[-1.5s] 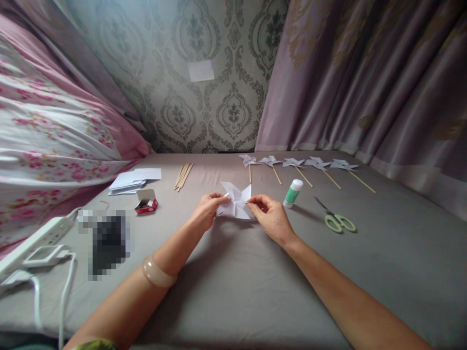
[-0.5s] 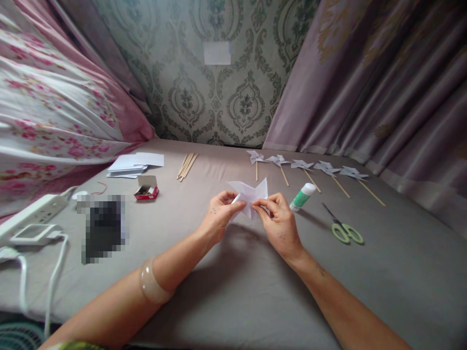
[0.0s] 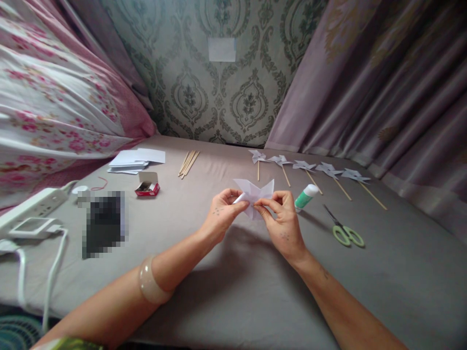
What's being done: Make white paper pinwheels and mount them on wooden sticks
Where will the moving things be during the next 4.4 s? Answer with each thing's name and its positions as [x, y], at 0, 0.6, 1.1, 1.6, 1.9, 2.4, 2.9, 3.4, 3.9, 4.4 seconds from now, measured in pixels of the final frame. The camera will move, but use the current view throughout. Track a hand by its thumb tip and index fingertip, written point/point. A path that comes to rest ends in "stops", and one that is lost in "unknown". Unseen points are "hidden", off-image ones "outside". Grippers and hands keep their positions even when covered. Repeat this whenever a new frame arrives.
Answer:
left hand: [253, 203]/[245, 197] [254, 203]/[249, 199] [255, 203]/[252, 200] [255, 204]/[255, 202] [257, 205]/[256, 202] [253, 204]/[254, 201] [252, 206]/[253, 203] stops

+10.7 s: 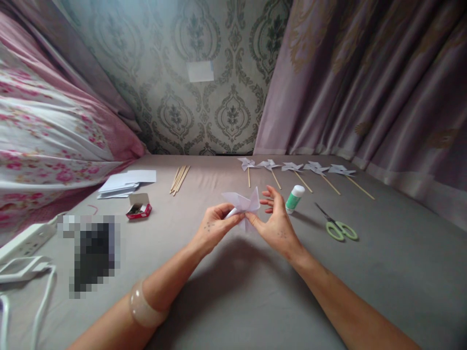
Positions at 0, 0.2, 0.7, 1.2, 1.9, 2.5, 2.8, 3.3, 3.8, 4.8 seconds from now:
white paper pinwheel: [244, 207] [243, 206] [245, 207] [245, 209] [243, 214] [242, 215] [242, 214] [245, 213] [242, 211] [246, 220]
right hand: [248, 211]/[263, 188] [245, 212]/[249, 199] [245, 212]/[245, 207] [245, 214]/[244, 210] [243, 216]/[240, 213] [242, 216]/[240, 214] [243, 215]/[241, 214] [248, 207]/[245, 209] [241, 217]/[240, 211] [251, 217]/[249, 216]

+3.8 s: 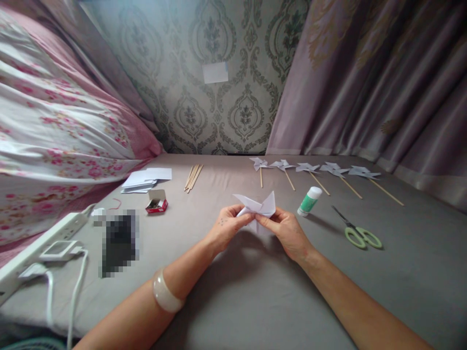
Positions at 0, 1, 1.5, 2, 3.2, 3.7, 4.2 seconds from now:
white paper pinwheel: [255, 210] [260, 219] [257, 210] [269, 212] [264, 222] stops
left hand: [259, 214]/[260, 212] [254, 218]/[258, 214] [258, 217]/[258, 215] [197, 179]/[199, 180] [192, 187]/[192, 185] [207, 191]/[210, 191] [207, 194]/[211, 197]
right hand: [255, 216]/[254, 210] [265, 216]/[263, 216] [257, 217]/[254, 211] [271, 211]/[268, 209] [267, 224]/[260, 220] stops

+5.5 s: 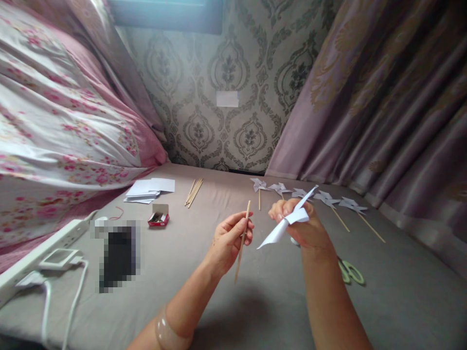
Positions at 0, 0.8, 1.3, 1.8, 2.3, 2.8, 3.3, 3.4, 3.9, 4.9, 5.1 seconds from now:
white paper pinwheel: [289, 219] [271, 219] [273, 220] [272, 221] [274, 223] [274, 222] [274, 222] [274, 222] [270, 219] [275, 199] [278, 190]
wooden stick: [242, 241] [246, 241] [247, 235] [248, 236] [250, 236] [250, 236] [250, 235] [249, 235] [248, 233] [255, 223] [258, 219]
left hand: [249, 220]/[252, 214] [258, 228]/[260, 222] [256, 230]/[260, 223] [257, 231]/[260, 224] [258, 232]/[263, 224] [259, 232]/[263, 225] [258, 232]/[262, 225] [258, 232]/[262, 225] [257, 229]/[260, 223] [257, 230]/[256, 221] [256, 234]/[257, 233]
right hand: [291, 222]/[287, 217] [269, 220]/[270, 220] [269, 221]/[271, 223] [269, 220]/[271, 222] [268, 218]/[271, 222] [270, 220]/[271, 223] [270, 221]/[273, 223] [270, 221]/[272, 222] [268, 220]/[265, 212] [270, 204]/[273, 201] [277, 195]/[280, 191]

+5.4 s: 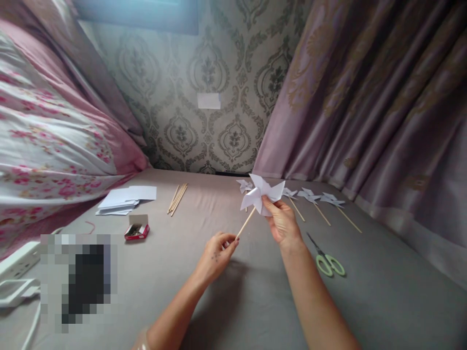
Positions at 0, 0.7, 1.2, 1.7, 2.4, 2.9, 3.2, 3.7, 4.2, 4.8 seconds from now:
white paper pinwheel: [261, 193] [245, 191] [246, 192] [246, 193] [245, 194] [244, 194] [229, 187] [205, 185] [210, 186] [222, 183]
wooden stick: [245, 224] [236, 223] [238, 223] [238, 226] [238, 226] [238, 227] [230, 220] [214, 214] [217, 213] [223, 202]
left hand: [240, 241]/[241, 243] [241, 238]/[239, 243] [242, 240]/[241, 243] [243, 241]/[242, 247] [243, 242]/[241, 246] [243, 242]/[241, 248] [236, 234]/[234, 236] [223, 226]/[222, 226] [221, 222]/[221, 226] [213, 217]/[213, 222]
right hand: [262, 196]/[264, 196] [244, 218]/[235, 212] [259, 213]/[257, 200] [250, 217]/[244, 212] [254, 218]/[245, 211] [254, 218]/[248, 206] [242, 220]/[237, 220] [219, 234]/[217, 236] [219, 230]/[218, 233] [224, 214]/[223, 214]

